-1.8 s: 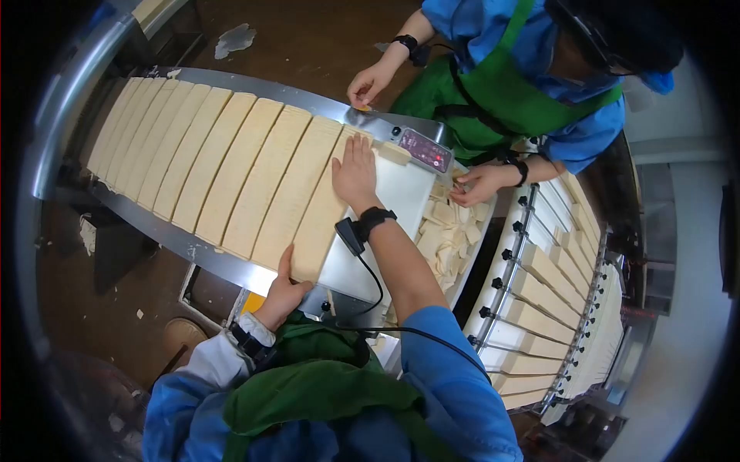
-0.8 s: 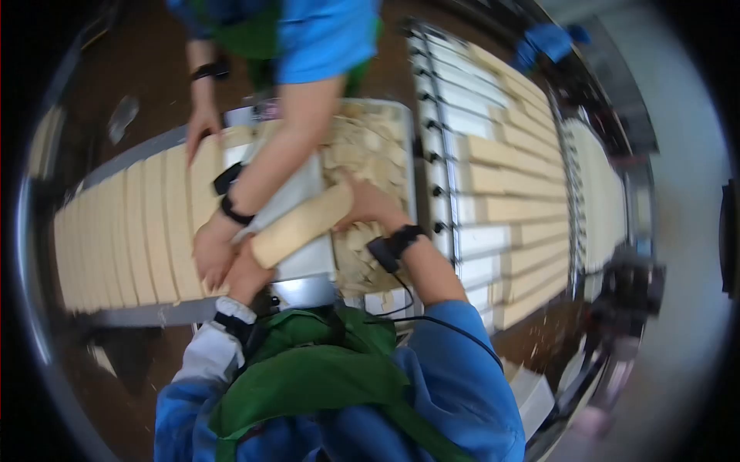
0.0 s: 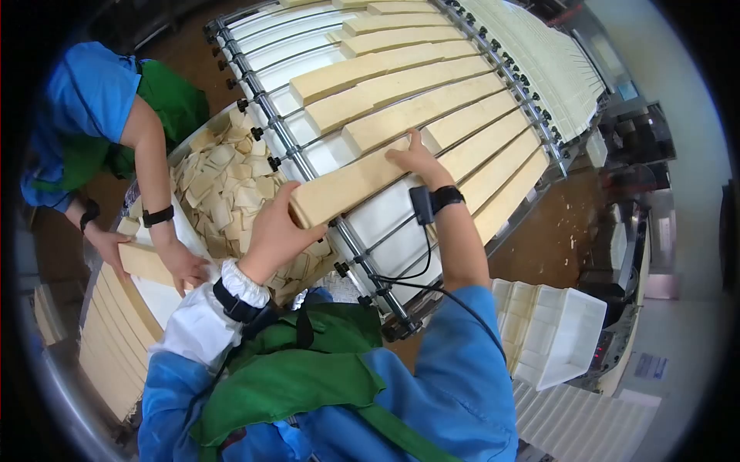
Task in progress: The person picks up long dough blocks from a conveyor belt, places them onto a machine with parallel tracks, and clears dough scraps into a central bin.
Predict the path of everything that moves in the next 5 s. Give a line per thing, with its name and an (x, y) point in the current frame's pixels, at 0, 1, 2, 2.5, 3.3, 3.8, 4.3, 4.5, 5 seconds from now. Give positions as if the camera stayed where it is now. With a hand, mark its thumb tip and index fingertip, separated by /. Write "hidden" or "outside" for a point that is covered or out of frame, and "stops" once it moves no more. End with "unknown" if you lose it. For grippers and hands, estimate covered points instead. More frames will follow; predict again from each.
long dough block: (353, 184) (385, 163) (384, 152) stops
long dough block: (140, 308) (140, 308) (140, 308) (154, 292) (169, 293) (203, 276) (346, 246) (361, 229) (391, 208)
left hand: (317, 227)/(296, 183) (307, 202)/(309, 187) (200, 304)/(181, 298) (179, 350)/(161, 351) (171, 342)/(147, 330) (189, 316)/(169, 296) (307, 309)/(295, 264) (331, 290)/(318, 241) (344, 243)/(323, 218)
right hand: (388, 160)/(404, 133) (334, 195)/(348, 179) (266, 172)/(268, 128) (124, 281)/(112, 258) (135, 250)/(129, 224) (227, 258)/(209, 229) (403, 222)/(390, 189) (407, 219)/(398, 178) (369, 247)/(381, 241)

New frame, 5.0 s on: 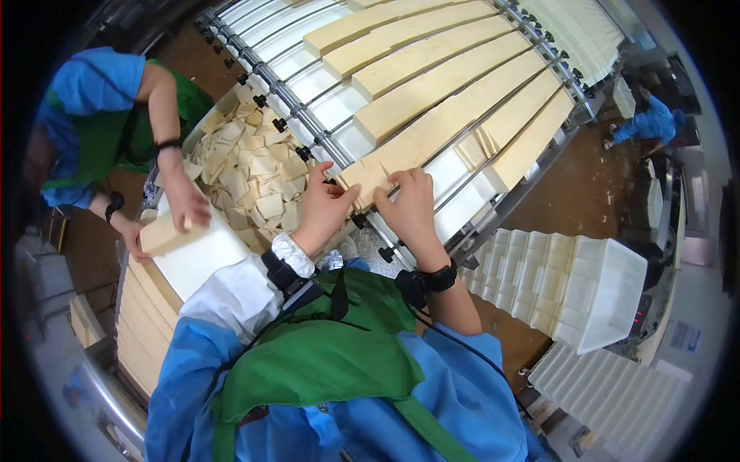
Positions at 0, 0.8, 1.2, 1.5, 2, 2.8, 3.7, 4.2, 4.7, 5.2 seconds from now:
long dough block: (405, 150) (428, 130) stops
long dough block: (163, 297) (163, 297) (163, 297) (163, 297) (177, 278) (181, 279) (344, 223) (407, 206) (425, 189) (436, 180)
short dough stack: (372, 179) (490, 193) (495, 170) (482, 180) hidden hidden hidden hidden hidden hidden
left hand: (355, 189)/(332, 166) (260, 208)/(252, 194) (263, 218)/(257, 204) (231, 246)/(224, 235) (204, 320)/(193, 323) (191, 319)/(186, 311) (287, 286)/(279, 236) (374, 274)/(365, 231) (398, 246)/(389, 210) (411, 227)/(399, 198)
right hand: (381, 189)/(395, 182) (478, 205)/(498, 177) (474, 186)/(506, 159) (465, 188)/(493, 154) (172, 286)/(163, 270) (134, 263)/(123, 259) (402, 194)/(389, 159) (443, 160)/(454, 149) (460, 127)/(486, 132) (477, 131)/(512, 139)

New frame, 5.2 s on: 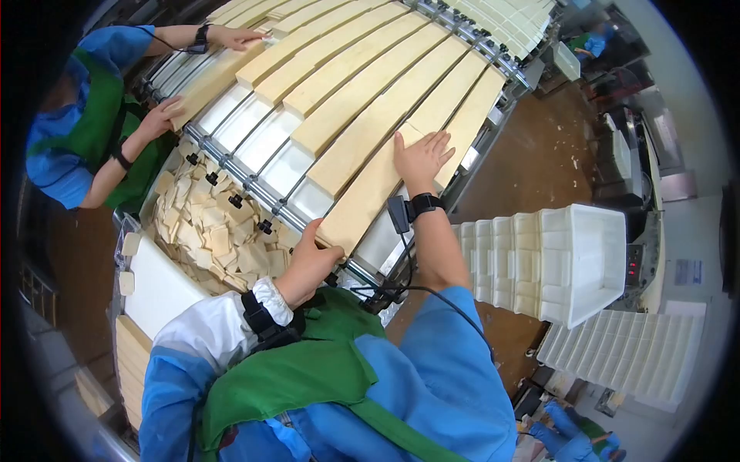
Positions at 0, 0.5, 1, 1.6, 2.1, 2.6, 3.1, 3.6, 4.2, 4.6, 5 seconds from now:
long dough block: (368, 194) (388, 168) (388, 168) (388, 168) hidden hidden hidden hidden hidden hidden hidden
long dough block: (154, 369) (154, 369) (154, 369) (154, 369) (163, 361) (166, 355) (163, 352) (173, 325) (177, 175) (199, 119) (209, 113)
thin dough scrap: hidden (328, 228) (258, 252) hidden hidden hidden hidden hidden hidden hidden hidden
left hand: (340, 249)/(327, 223) (338, 235)/(327, 216) (244, 258)/(234, 229) (196, 369)/(184, 367) (191, 390)/(181, 393) (186, 393)/(179, 389) (182, 383)/(176, 381) (190, 367)/(166, 358) (151, 226)/(127, 213) (168, 146)/(145, 131) (162, 153)/(156, 157)
right hand: (398, 135)/(438, 133) (333, 233)/(330, 220) (342, 242)/(329, 237) (198, 371)/(190, 369) (141, 374)/(137, 366) (130, 350)/(120, 335) (128, 339)/(123, 322) (160, 307)/(149, 288) (200, 136)/(183, 114) (220, 101)/(211, 73) (183, 132)/(197, 118)

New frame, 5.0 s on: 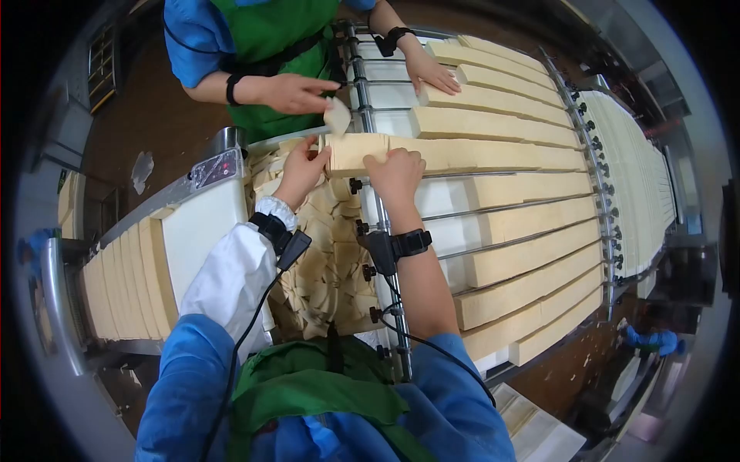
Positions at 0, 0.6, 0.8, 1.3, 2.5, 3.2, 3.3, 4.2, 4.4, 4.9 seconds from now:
long dough block: (399, 154) (444, 154) stops
long dough block: hidden hidden hidden hidden (179, 273) (216, 273) (218, 279) (328, 261) (390, 238) (392, 234)
short dough stack: (361, 152) (428, 193) (448, 185) (458, 187) hidden hidden hidden hidden hidden hidden
thin dough scrap: (324, 154) (349, 211) (295, 225) hidden hidden hidden hidden hidden hidden hidden
left hand: (329, 149)/(316, 139) (338, 212)/(336, 188) (287, 228)/(279, 203) (244, 318)/(229, 295) (170, 331)/(154, 319) (179, 326)/(162, 301) (182, 326)/(166, 298) (262, 298)/(251, 262) (335, 280)/(329, 233) (356, 276)/(353, 224)
right hand: (370, 159)/(392, 156) (404, 203)/(451, 172) (432, 195)/(475, 172) (432, 187)/(478, 173) (138, 254)/(138, 231) (193, 244)/(212, 221) (193, 272)/(212, 235) (380, 274)/(381, 236) (445, 255)/(449, 213) (455, 203)/(470, 218)

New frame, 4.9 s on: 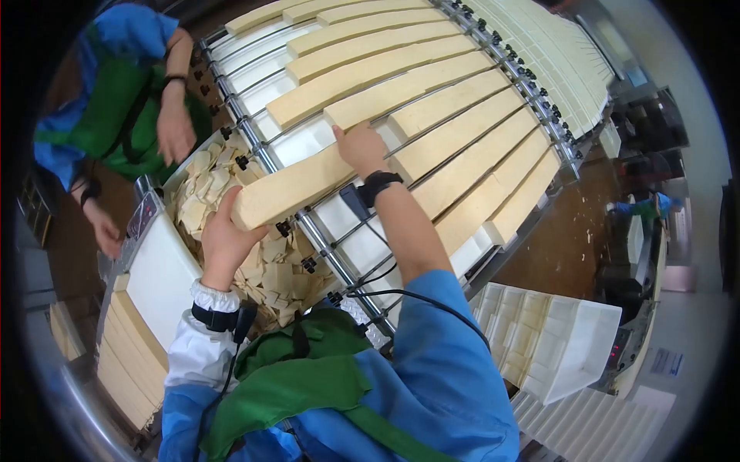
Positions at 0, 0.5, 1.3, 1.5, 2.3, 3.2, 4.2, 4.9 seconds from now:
long dough block: (298, 186) (309, 178) (335, 164) (353, 152) (353, 152) (345, 153) (320, 159) (177, 266)
short dough stack: hidden hidden (282, 187) (300, 193) (410, 205) hidden (377, 207) hidden
thin dough scrap: hidden hidden (263, 198) (254, 215) hidden hidden hidden hidden
thin dough scrap: hidden hidden hidden hidden hidden (402, 119) (342, 133) hidden
left hand: (263, 230)/(238, 187) (274, 221)/(247, 178) (265, 206)/(268, 193) (242, 224)/(240, 207) (292, 218)/(282, 194) (314, 190)/(288, 171) (324, 187)/(305, 163) (202, 342)/(194, 337)
right hand: (334, 128)/(361, 135) (364, 135)/(371, 132) (268, 200)/(292, 172) (292, 212)/(316, 170) (395, 213)/(434, 175) (403, 127)/(408, 128) (357, 136)/(363, 115) (185, 341)/(166, 324)

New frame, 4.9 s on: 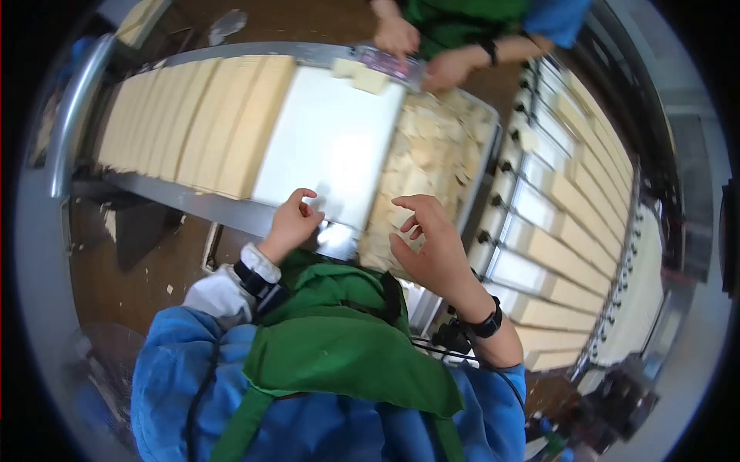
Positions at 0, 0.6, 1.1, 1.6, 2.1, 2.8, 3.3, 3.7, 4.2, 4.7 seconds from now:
long dough block: (257, 127) (241, 130) (243, 123) (309, 144) (478, 292) (515, 378) (530, 377) (534, 369) (520, 365) (520, 365)
thin dough scrap: hidden hidden hidden hidden hidden hidden (476, 360) (471, 286) hidden hidden
left hand: (321, 215)/(313, 198) (241, 199)/(227, 170) (244, 195)/(233, 167) (270, 194)/(267, 153) (397, 272)/(426, 236) (467, 384)/(483, 357) (473, 361)/(485, 343) (454, 279)/(463, 255) (273, 210)/(248, 180) (246, 201)/(239, 164)
right hand: (394, 238)/(398, 202) (257, 82)/(270, 60) (263, 76)/(280, 61) (344, 138)/(399, 116) (492, 307)/(516, 289) (519, 378)/(541, 364) (492, 375)/(516, 363) (486, 357)/(515, 347) (354, 204)/(356, 168) (274, 89)/(285, 67)

